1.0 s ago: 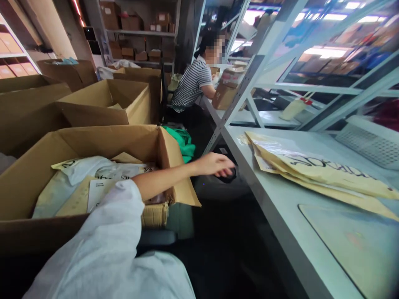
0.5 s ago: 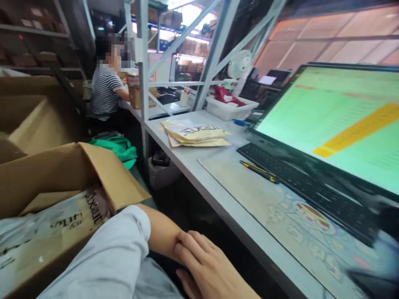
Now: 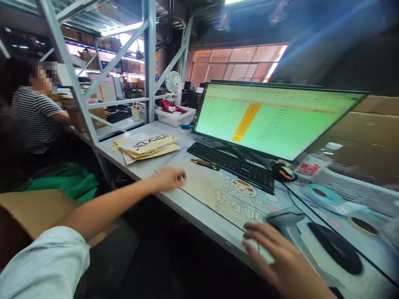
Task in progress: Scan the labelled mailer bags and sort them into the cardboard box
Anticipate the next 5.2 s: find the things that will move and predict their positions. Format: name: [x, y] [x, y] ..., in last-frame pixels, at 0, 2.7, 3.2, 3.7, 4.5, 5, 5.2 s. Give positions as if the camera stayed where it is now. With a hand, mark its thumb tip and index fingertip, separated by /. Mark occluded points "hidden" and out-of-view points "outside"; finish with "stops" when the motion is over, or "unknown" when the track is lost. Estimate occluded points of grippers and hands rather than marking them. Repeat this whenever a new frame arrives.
bulky yellow and white mailer bag: [148, 143] [218, 211] [204, 207] [203, 205] [201, 202] [194, 196] hidden
black computer mouse: [335, 248] [335, 248] [335, 248] [335, 248] [335, 248] [335, 248] [330, 241]
left hand: [181, 185]/[183, 181] [231, 225]/[226, 225] [225, 258]/[217, 212] [223, 253]/[217, 209] unknown

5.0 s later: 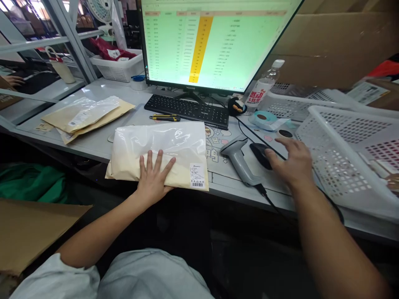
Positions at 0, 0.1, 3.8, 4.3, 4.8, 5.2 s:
right hand: [268, 149]/[270, 139] [260, 150]/[264, 141] [264, 151]/[263, 143] stops

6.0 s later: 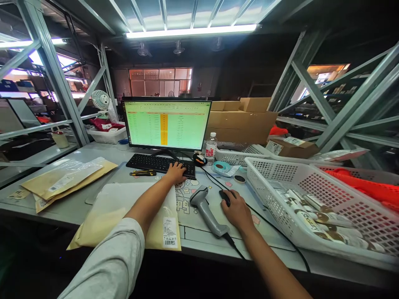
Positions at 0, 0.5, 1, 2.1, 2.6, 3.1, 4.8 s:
bulky yellow and white mailer bag: [125, 212] [125, 212] [125, 212] [123, 216] [120, 228] [122, 229] hidden
left hand: [186, 178]/[185, 170] [170, 215]/[174, 206] unknown

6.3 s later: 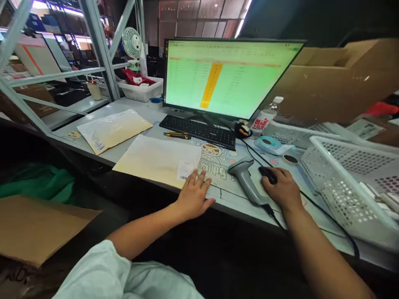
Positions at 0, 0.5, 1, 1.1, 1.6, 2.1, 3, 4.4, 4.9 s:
left hand: [215, 204]/[210, 182] [218, 220]/[220, 196] [198, 211]/[196, 188] [198, 211]/[196, 188] [199, 212]/[197, 189] [194, 212]/[198, 189] [192, 211]/[198, 189] [194, 211]/[197, 188] [185, 194]/[200, 188]

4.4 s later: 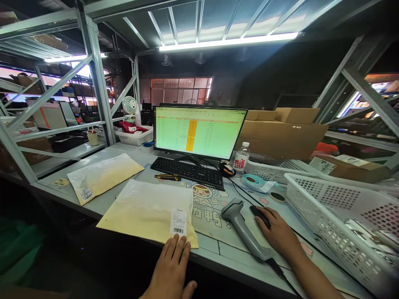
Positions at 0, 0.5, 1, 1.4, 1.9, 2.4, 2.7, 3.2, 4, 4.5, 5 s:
left hand: [191, 280]/[190, 244] [179, 254]/[193, 243] [186, 271]/[190, 243] [183, 272]/[190, 246] [182, 272]/[190, 245] [186, 276]/[190, 244] [192, 281]/[189, 244] [193, 284]/[188, 245] [193, 283]/[188, 244] [199, 245]/[190, 236] [210, 196]/[206, 194]

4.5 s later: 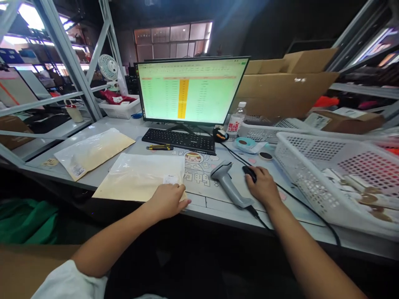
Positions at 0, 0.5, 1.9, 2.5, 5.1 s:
yellow and white mailer bag: [94, 152] [94, 152] [94, 152] [94, 152] [78, 146]
left hand: [189, 201]/[182, 195] [202, 160]/[199, 158] [189, 158]/[187, 151] [115, 188]/[115, 186] [108, 155]/[104, 154]
right hand: [248, 174]/[249, 167] [250, 174]/[250, 167] [249, 174]/[248, 167] [246, 174]/[246, 167] [245, 172]/[245, 160]

